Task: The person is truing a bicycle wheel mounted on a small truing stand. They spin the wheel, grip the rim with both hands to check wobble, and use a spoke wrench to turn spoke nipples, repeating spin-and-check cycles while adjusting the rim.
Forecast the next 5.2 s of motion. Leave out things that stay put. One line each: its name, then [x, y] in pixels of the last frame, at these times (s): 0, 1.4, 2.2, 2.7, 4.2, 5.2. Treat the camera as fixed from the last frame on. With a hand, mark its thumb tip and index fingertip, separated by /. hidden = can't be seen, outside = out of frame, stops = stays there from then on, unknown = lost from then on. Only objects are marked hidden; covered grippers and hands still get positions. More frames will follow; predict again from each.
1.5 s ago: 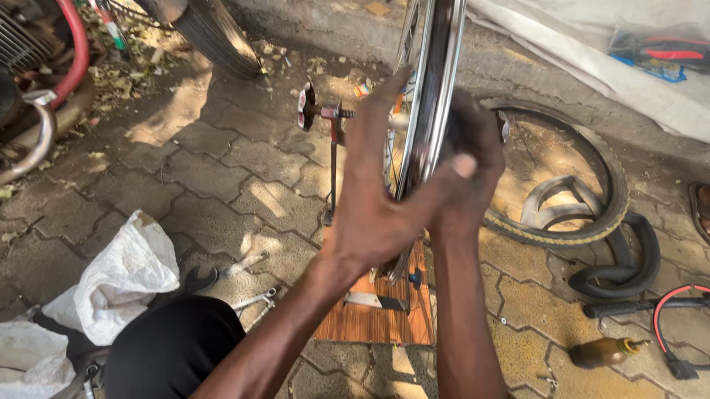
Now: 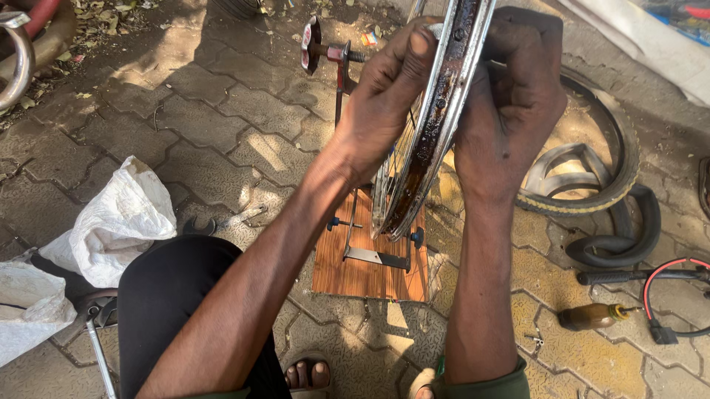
chrome spoked bicycle wheel: [435, 111] [445, 70] [451, 62] [451, 66] [428, 96] [453, 90]
round metal spoke wrench: [436, 32] hidden hidden hidden [538, 23] [476, 203]
left hand: [421, 42]/[462, 39] [473, 120]/[427, 27] [468, 117]/[436, 32] [474, 109]/[438, 31] [391, 77]/[406, 84] [402, 158]/[400, 153]
right hand: [465, 43]/[467, 57] [482, 79]/[475, 43] [450, 60]/[464, 4] [477, 36]/[498, 70] [506, 38]/[537, 46] [492, 167]/[491, 156]

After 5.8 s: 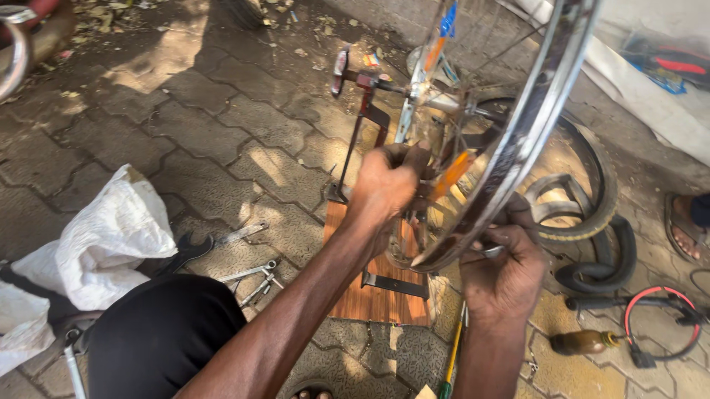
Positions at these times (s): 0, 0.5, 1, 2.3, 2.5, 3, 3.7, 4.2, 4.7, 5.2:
chrome spoked bicycle wheel: [488, 127] [458, 137] [446, 120] [494, 120] [495, 123] [491, 126] [465, 128] [453, 137] [451, 135] [469, 127]
round metal spoke wrench: [491, 249] hidden hidden [485, 266] [477, 277] [463, 297] [449, 318] stops
left hand: [428, 154]/[431, 166] [410, 178]/[406, 149] [405, 134]/[405, 167] [439, 159]/[435, 159] [441, 152]/[439, 159] [446, 136]/[452, 144] [441, 118]/[444, 121] [439, 114]/[438, 121] [438, 114]/[432, 118] [428, 138]/[430, 133]
right hand: [497, 229]/[506, 194] [646, 198]/[661, 179] outside [480, 218]/[467, 193] [479, 216]/[474, 200] [457, 267]/[455, 264] [484, 198]/[480, 190] [465, 158]/[459, 130] [445, 140]/[439, 116] [501, 129]/[504, 124]

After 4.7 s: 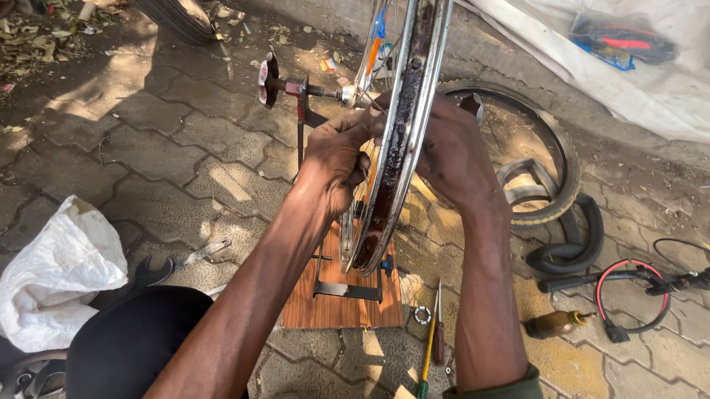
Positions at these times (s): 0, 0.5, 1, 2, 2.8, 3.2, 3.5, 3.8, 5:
chrome spoked bicycle wheel: [394, 133] [412, 123] [439, 117] [419, 139] [389, 148] [397, 132] [418, 132] [422, 129] [396, 125]
left hand: [379, 113]/[377, 118] [376, 137]/[378, 133] [372, 156]/[362, 142] [365, 145]/[360, 146] [345, 134]/[343, 141] [307, 53]/[311, 54] [325, 63]/[310, 77] [321, 53]/[304, 67] [291, 38]/[264, 69]
right hand: [386, 138]/[375, 116] [442, 122]/[444, 117] [435, 126]/[442, 125] [446, 133]/[446, 133] [411, 129]/[410, 118] [417, 136]/[412, 131] [405, 130]/[414, 135] [418, 154]/[414, 155] [451, 233]/[417, 172]

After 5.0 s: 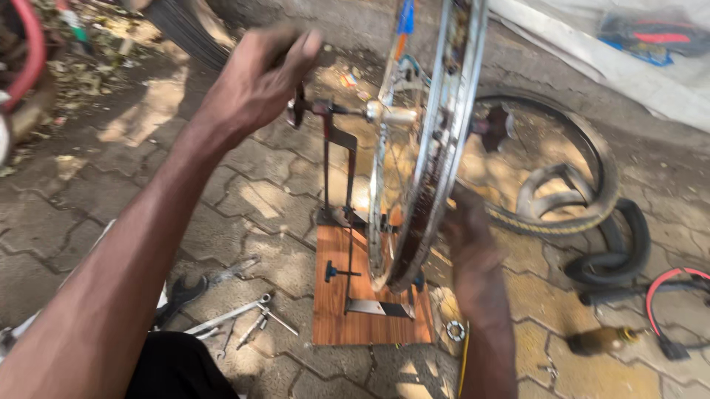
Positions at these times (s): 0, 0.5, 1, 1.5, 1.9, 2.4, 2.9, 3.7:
chrome spoked bicycle wheel: [424, 139] [368, 203] [412, 202] [405, 214] [423, 228] stops
round metal spoke wrench: [455, 330] [455, 330] [458, 297] [461, 266] [464, 245] [464, 249] [457, 252] [454, 253]
left hand: [316, 60]/[290, 91] [348, 115]/[319, 151] [380, 105]/[366, 149] [333, 156]/[360, 209] [397, 205]/[395, 207] [404, 200]/[396, 209] [403, 201]/[397, 207] [406, 199]/[396, 214]
right hand: [488, 248]/[446, 185] [496, 308]/[493, 298] [445, 324]/[459, 308] [463, 258]/[465, 261] [454, 245]/[460, 248] [455, 248]/[459, 253] [446, 252]/[450, 256] [443, 253]/[447, 256]

